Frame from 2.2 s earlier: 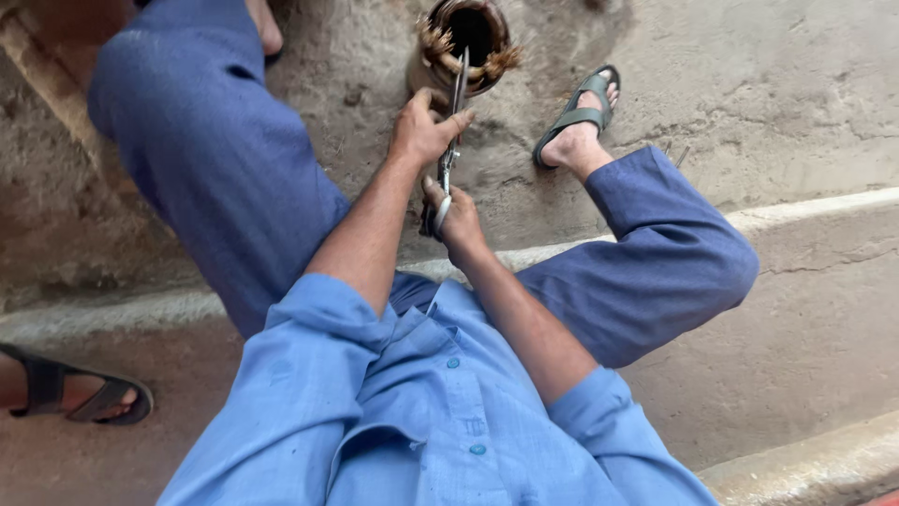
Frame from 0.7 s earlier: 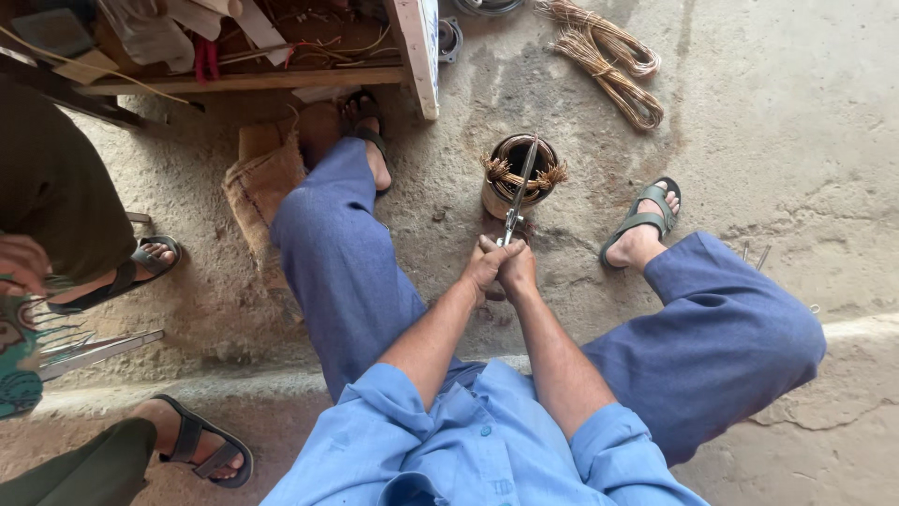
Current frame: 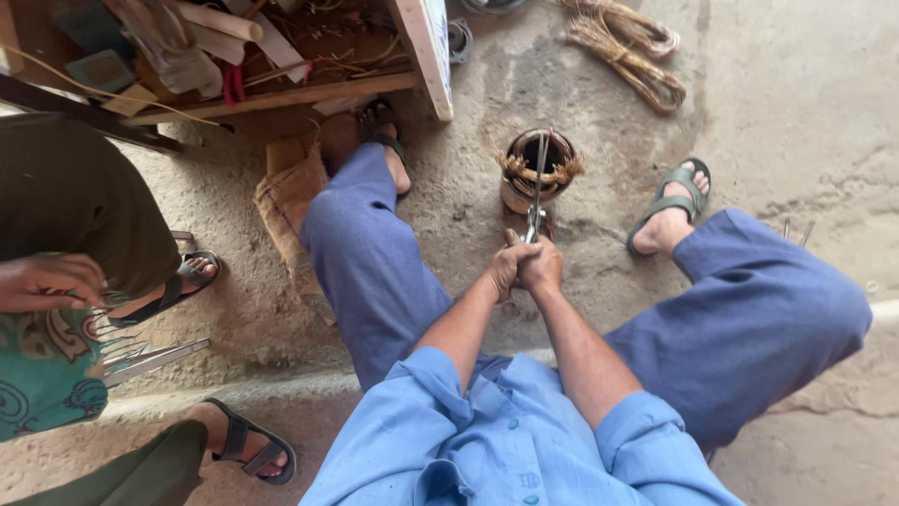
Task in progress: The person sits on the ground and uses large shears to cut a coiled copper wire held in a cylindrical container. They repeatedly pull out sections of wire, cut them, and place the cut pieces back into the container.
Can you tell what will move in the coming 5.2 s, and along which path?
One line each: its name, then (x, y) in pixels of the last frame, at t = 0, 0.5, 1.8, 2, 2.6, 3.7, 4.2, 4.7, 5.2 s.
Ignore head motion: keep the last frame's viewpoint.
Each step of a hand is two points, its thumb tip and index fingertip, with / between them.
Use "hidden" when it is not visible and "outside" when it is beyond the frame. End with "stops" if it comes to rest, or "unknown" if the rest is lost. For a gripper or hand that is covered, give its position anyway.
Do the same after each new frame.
large metal shears: (535, 214) (526, 225) (521, 222) (556, 229) (614, 212) (611, 208) (695, 139) (702, 149) (700, 140)
left hand: (537, 244)/(543, 245) (528, 258)/(528, 262) (506, 237)/(506, 258) (507, 201)/(486, 173) (520, 196)/(519, 179) (522, 174)/(512, 160) (503, 160)/(512, 134) (539, 171)/(537, 116) (562, 194)/(543, 141)
right hand: (507, 234)/(525, 247) (503, 248)/(521, 269) (502, 252)/(513, 259) (535, 266)/(546, 282) (580, 250)/(590, 266) (587, 263)/(598, 273) (653, 200)/(668, 217) (666, 204)/(679, 217) (659, 203)/(675, 215)

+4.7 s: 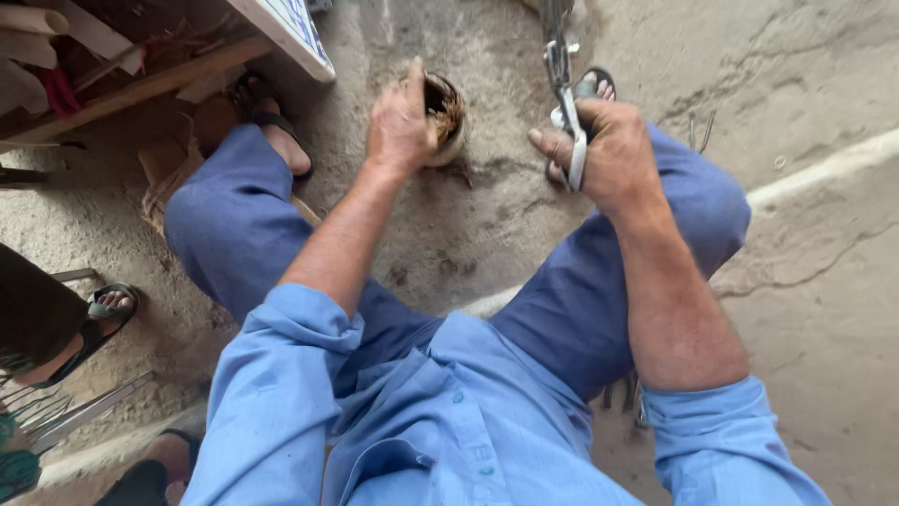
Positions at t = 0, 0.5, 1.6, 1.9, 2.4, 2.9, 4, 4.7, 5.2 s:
large metal shears: (558, 67) (557, 56) (508, 66) (512, 72) (518, 79) (514, 83) (481, 179) (488, 197) (471, 193)
left hand: (433, 118)/(413, 58) (463, 138)/(430, 84) (466, 124)/(421, 106) (475, 101)/(426, 113) (457, 120)/(443, 108) (478, 107)/(447, 91) (425, 138)/(362, 107) (426, 144)/(407, 135) (437, 144)/(430, 123)
right hand: (536, 135)/(553, 147) (531, 136)/(552, 144) (495, 145)/(506, 143) (497, 148)/(513, 134) (507, 157)/(536, 159) (513, 158)/(544, 149) (491, 232)/(500, 228) (516, 227)/(501, 252) (482, 235)/(476, 252)

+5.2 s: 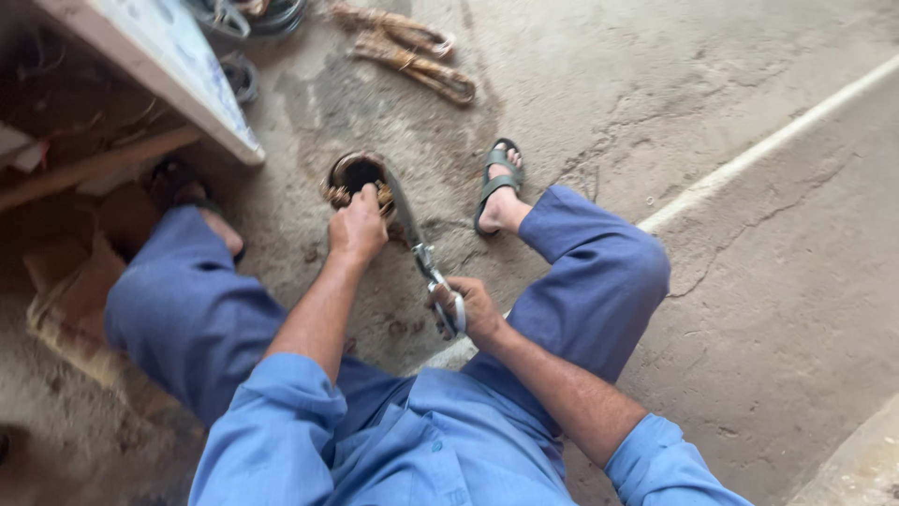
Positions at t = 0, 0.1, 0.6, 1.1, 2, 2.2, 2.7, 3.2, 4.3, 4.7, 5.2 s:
large metal shears: (421, 253) (420, 252) (421, 248) (414, 250) (443, 280) (432, 276) (413, 268) (407, 266) (385, 233) stops
left hand: (377, 212)/(368, 194) (383, 212)/(370, 195) (379, 223)/(378, 206) (371, 221)/(361, 193) (355, 198)/(357, 171) (373, 211)/(371, 186) (400, 221)/(408, 234) (389, 225)/(402, 236) (388, 246)/(369, 254) (392, 255)/(404, 263) (401, 267)/(401, 255)
right hand: (438, 289)/(432, 307) (437, 287)/(431, 307) (438, 279)/(430, 304) (429, 285)/(424, 306) (452, 300)/(440, 323) (441, 305)/(433, 326) (414, 301)/(406, 326) (408, 287)/(407, 316) (372, 272)/(375, 280) (368, 262)/(385, 272) (371, 262)/(390, 270)

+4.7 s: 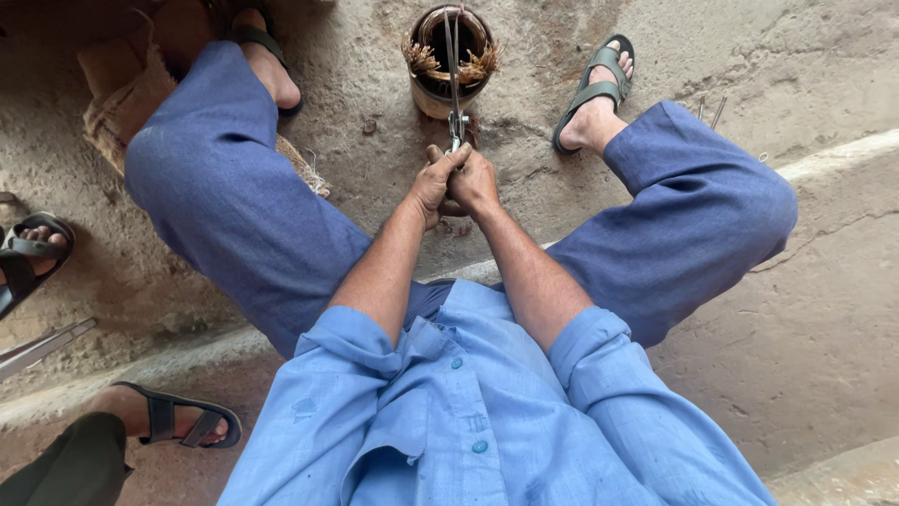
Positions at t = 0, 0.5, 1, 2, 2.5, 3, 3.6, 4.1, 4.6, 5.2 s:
large metal shears: (457, 121) (462, 120) (462, 125) (464, 140) (464, 125) (469, 133) (462, 135) (451, 132) (447, 153) (541, 137)
left hand: (461, 147)/(467, 160) (466, 164)/(466, 151) (465, 166)/(470, 149) (466, 168)/(469, 162) (471, 156)/(471, 161) (466, 165)/(468, 167) (471, 169)/(473, 173) (474, 162)/(476, 167) (466, 168)/(459, 179) (432, 108)/(381, 62)
right hand: (433, 149)/(446, 165) (435, 150)/(451, 164) (442, 154)/(454, 166) (440, 160)/(452, 171) (432, 147)/(449, 166) (431, 155)/(451, 173) (434, 161)/(449, 180) (434, 153)/(450, 176) (445, 163)/(458, 176) (526, 178)/(528, 201)

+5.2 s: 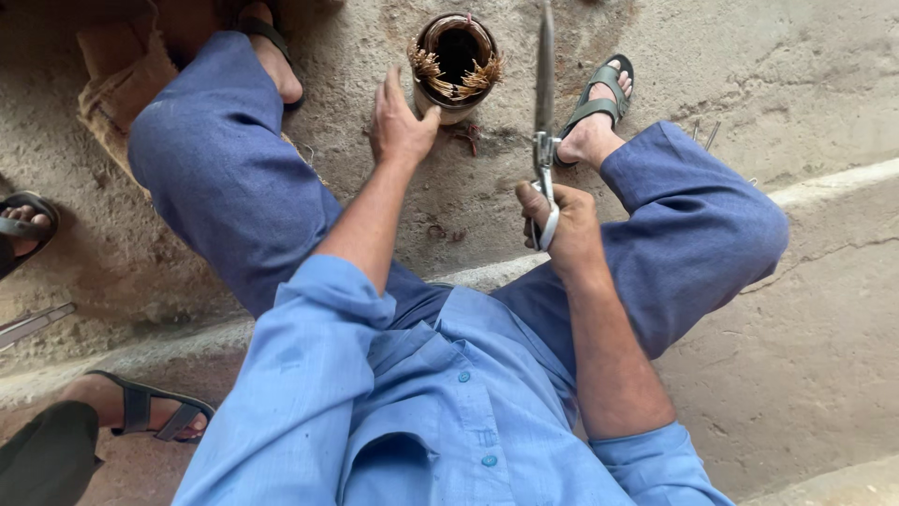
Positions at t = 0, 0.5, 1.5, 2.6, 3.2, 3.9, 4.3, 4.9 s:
large metal shears: (544, 143) (516, 158) (493, 172) stops
left hand: (433, 113)/(386, 64) (451, 77)/(400, 29) (440, 93)/(411, 53) (444, 91)/(416, 53) (444, 89)/(418, 47) (445, 89)/(416, 41) (441, 93)/(412, 44) (441, 63)/(406, 29)
right hand: (523, 186)/(524, 209) (495, 181)/(504, 207) (436, 99)/(516, 59) (461, 91)/(512, 43) (495, 63)/(507, 82) (488, 87)/(500, 70) (478, 55)/(500, 73) (476, 81)/(490, 83)

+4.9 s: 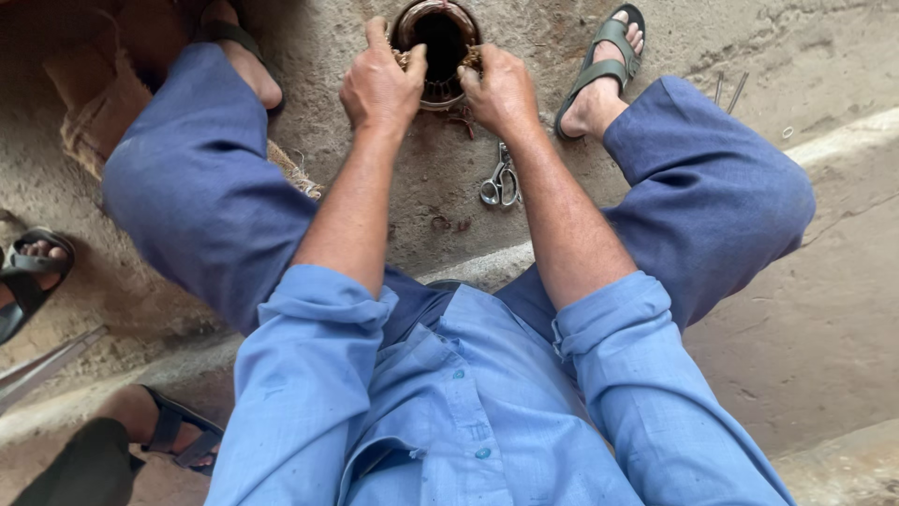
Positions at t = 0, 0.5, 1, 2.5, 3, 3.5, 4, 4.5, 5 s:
large metal shears: (503, 169) (503, 169) (503, 169) (505, 144) (504, 147) (505, 122) (513, 139) (514, 154) (564, 76)
cylindrical motor housing with copper windings: (435, 51) (437, 54) (443, 65) (429, 58) (437, 57) (432, 61) (432, 61) (422, 65) (430, 114)
left hand: (421, 49)/(378, 15) (423, 64)/(411, 46) (433, 88)/(414, 64) (422, 100)/(402, 68) (440, 94)/(408, 16) (440, 75)/(408, 12) (429, 87)/(358, 63) (421, 95)/(414, 85) (407, 119)/(399, 77)
right hand: (462, 66)/(478, 64) (441, 70)/(466, 32) (464, 92)/(469, 79) (483, 168)/(501, 167) (484, 177)/(518, 170) (493, 137)/(500, 146) (522, 116)/(495, 133) (486, 140)/(493, 162) (543, 132)/(544, 135)

